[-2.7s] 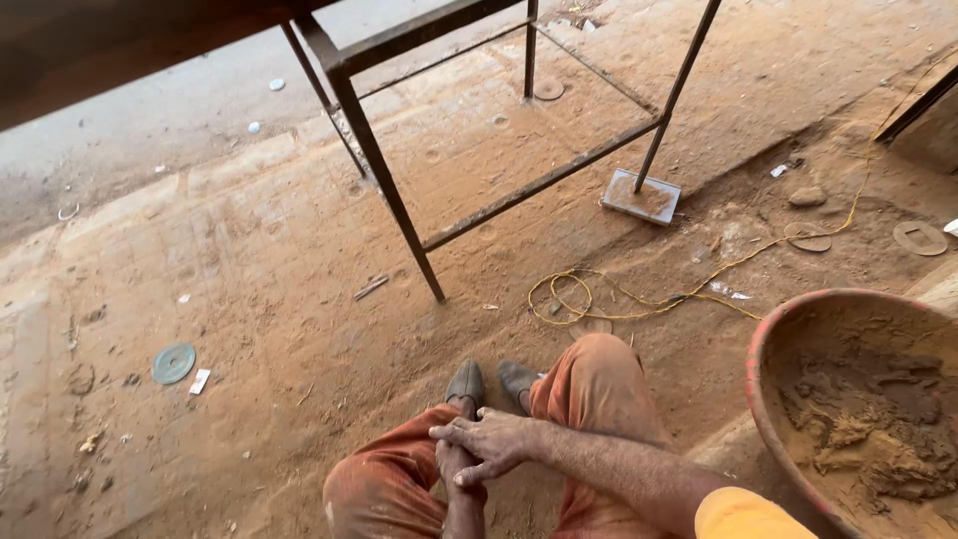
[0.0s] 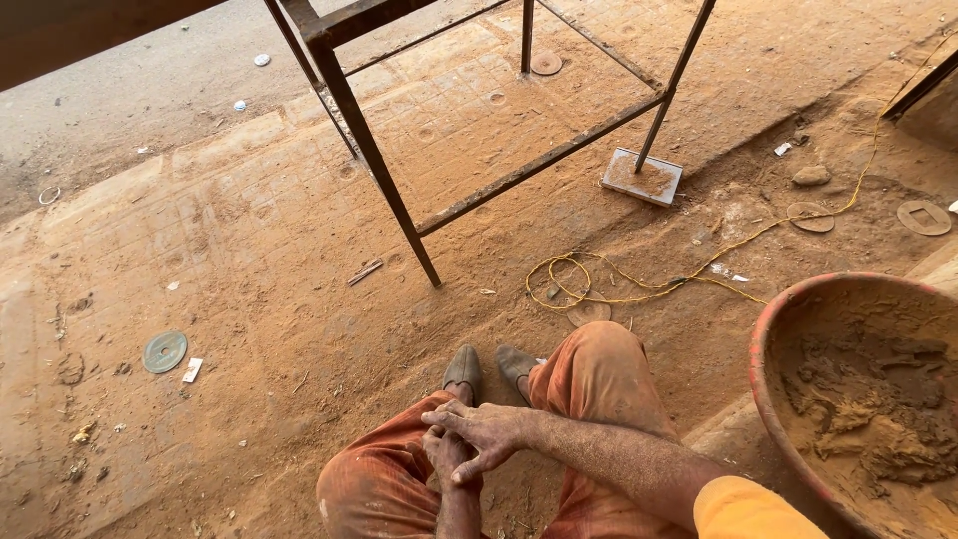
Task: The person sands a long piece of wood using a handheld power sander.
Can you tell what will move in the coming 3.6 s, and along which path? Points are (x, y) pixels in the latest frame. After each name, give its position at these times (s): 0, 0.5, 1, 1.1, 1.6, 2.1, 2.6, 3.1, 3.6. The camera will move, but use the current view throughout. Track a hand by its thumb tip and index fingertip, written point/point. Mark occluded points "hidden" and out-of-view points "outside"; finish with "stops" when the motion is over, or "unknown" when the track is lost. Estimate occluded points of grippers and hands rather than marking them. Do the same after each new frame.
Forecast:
right hand: (460, 486)/(429, 417) (461, 482)/(424, 409) (430, 510)/(411, 465) (426, 527)/(411, 489) outside/(413, 505) (442, 532)/(416, 505) (472, 511)/(443, 494) (472, 518)/(437, 487) (460, 514)/(430, 491)

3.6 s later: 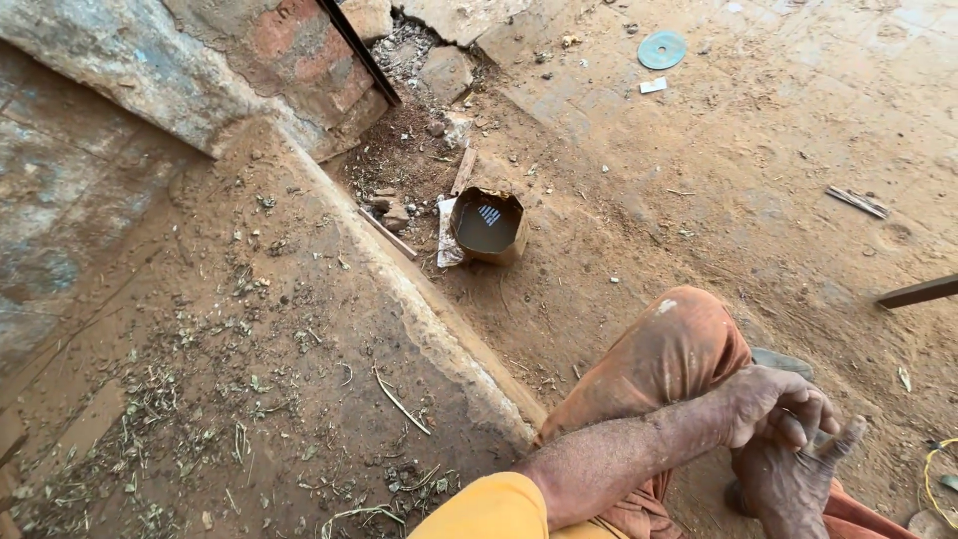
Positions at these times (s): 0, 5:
right hand: (752, 442)/(768, 405) outside

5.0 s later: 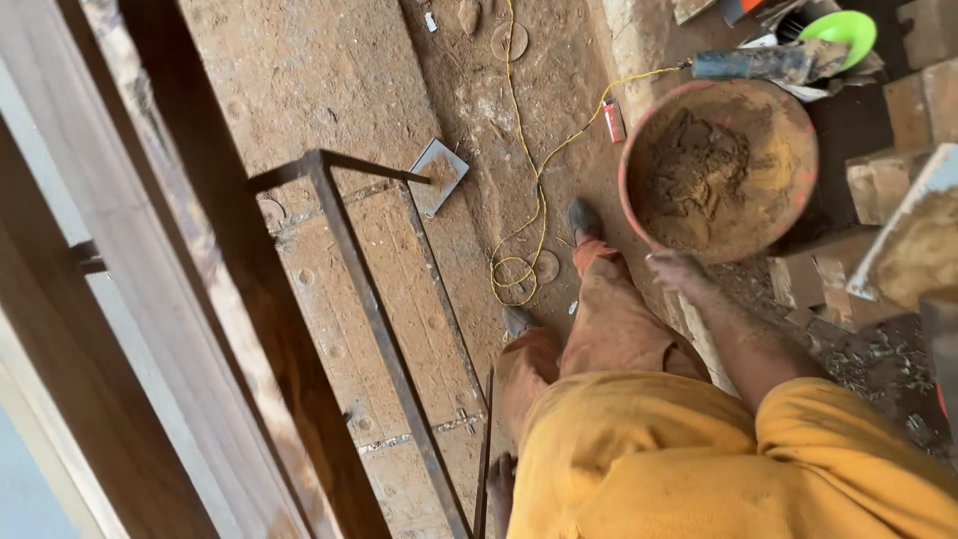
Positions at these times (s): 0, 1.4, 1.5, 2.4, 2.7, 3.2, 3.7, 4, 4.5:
handheld power sander with green disc: (786, 60) (633, 128) (597, 139) outside outside outside outside outside outside
right hand: (645, 265)/(648, 267) (658, 156)/(652, 150) (639, 177)/(616, 170) outside/(352, 534) outside outside outside outside outside

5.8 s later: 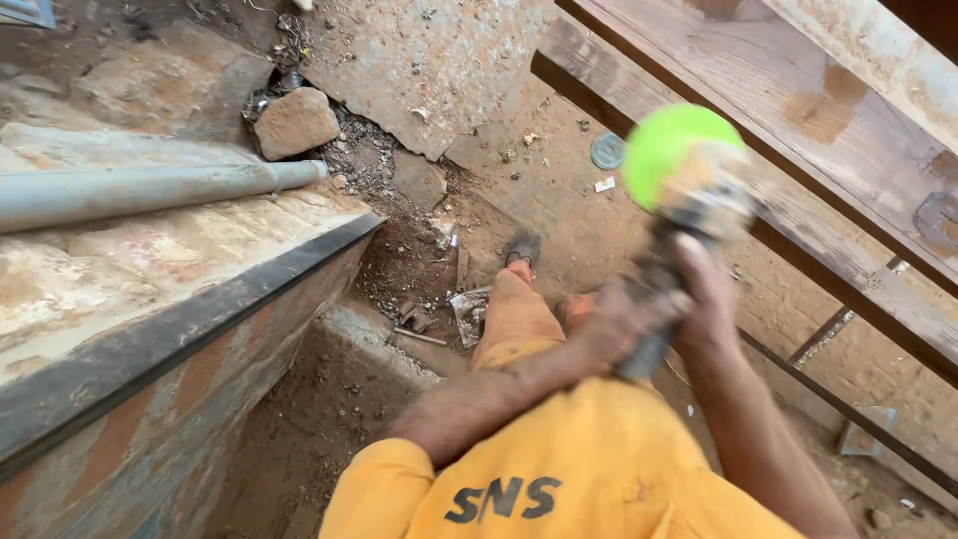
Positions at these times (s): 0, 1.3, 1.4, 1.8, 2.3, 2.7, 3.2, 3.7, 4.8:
handheld power sander with green disc: (681, 225) (907, 402) (897, 387) (814, 333) (735, 275) (581, 195) (626, 190) (793, 326) (872, 359)
left hand: (674, 296)/(676, 273) (875, 456)/(853, 432) (876, 450)/(850, 432) (790, 411)/(776, 398) (738, 352)/(727, 337) (603, 262)/(605, 242) (650, 269)/(651, 253) (798, 411)/(781, 398) (873, 433)/(842, 399)
right hand: (676, 237)/(660, 219) (936, 414)/(885, 377) (931, 408)/(878, 375) (821, 377)/(800, 343) (744, 302)/(717, 276) (573, 215)/(573, 189) (625, 211)/(613, 201) (787, 355)/(758, 324) (889, 407)/(833, 358)

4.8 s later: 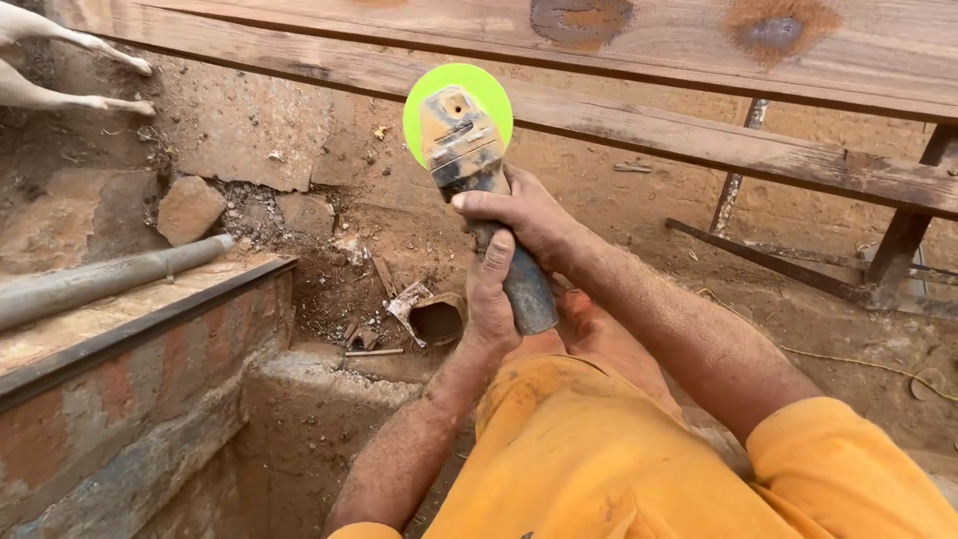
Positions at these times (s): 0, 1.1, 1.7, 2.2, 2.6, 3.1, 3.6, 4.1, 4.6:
handheld power sander with green disc: (469, 168) (692, 223) (640, 228) (686, 216) (917, 296) (639, 233) (935, 267) outside (909, 243)
left hand: (507, 240)/(527, 225) (733, 300)/(731, 292) (654, 301)/(656, 283) (716, 299)/(706, 285) (918, 379)/(890, 370) (680, 318)/(674, 289) outside/(936, 339) outside (956, 340)/(938, 330)
right hand: (465, 204)/(471, 187) (702, 261)/(689, 228) (626, 251)/(618, 243) (693, 262)/(679, 222) (908, 314)/(872, 289) (646, 277)/(643, 247) (936, 311)/(890, 279) outside (926, 295)/(883, 255)

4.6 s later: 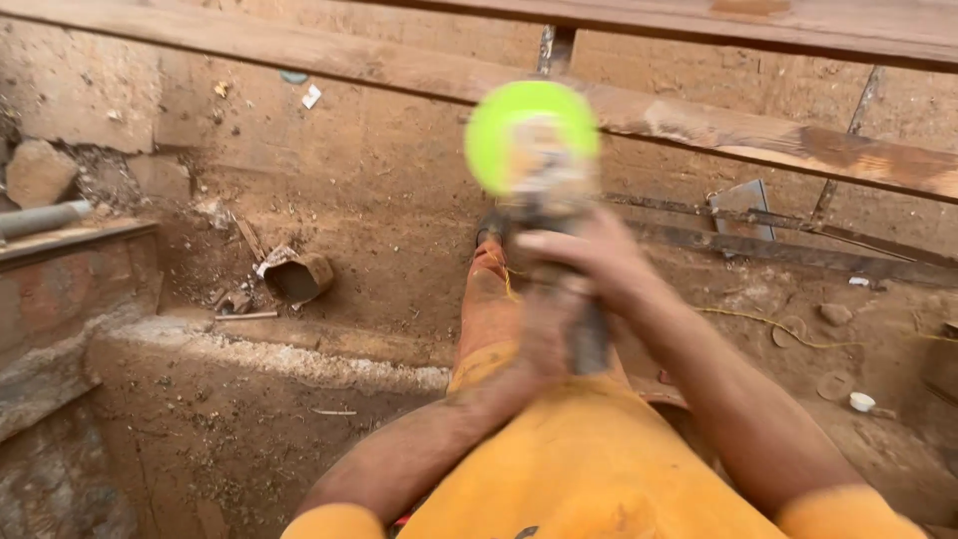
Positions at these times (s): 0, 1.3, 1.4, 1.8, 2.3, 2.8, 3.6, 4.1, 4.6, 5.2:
handheld power sander with green disc: (546, 192) (751, 252) (692, 219) (549, 184) (768, 256) (524, 193) (453, 191) (826, 150) (783, 170) (708, 150)
long narrow wooden plank: (614, 112) (614, 112) (614, 112) (614, 112) (614, 112) (614, 112) (614, 112) (614, 112) (614, 112) outside
left hand: (583, 283)/(596, 271) (731, 337)/(723, 316) (688, 316)/(681, 287) (582, 278)/(587, 253) (764, 340)/(755, 317) (562, 286)/(571, 263) (504, 265)/(512, 235) (822, 249)/(815, 242) (725, 263)/(689, 228) (368, 2)/outside
right hand: (535, 246)/(544, 203) (729, 272)/(709, 252) (658, 257)/(649, 235) (533, 241)/(544, 200) (745, 270)/(733, 250) (506, 259)/(525, 207) (455, 246)/(470, 203) (790, 186)/(770, 182) (753, 186)/(763, 166) (677, 162)/(690, 160)

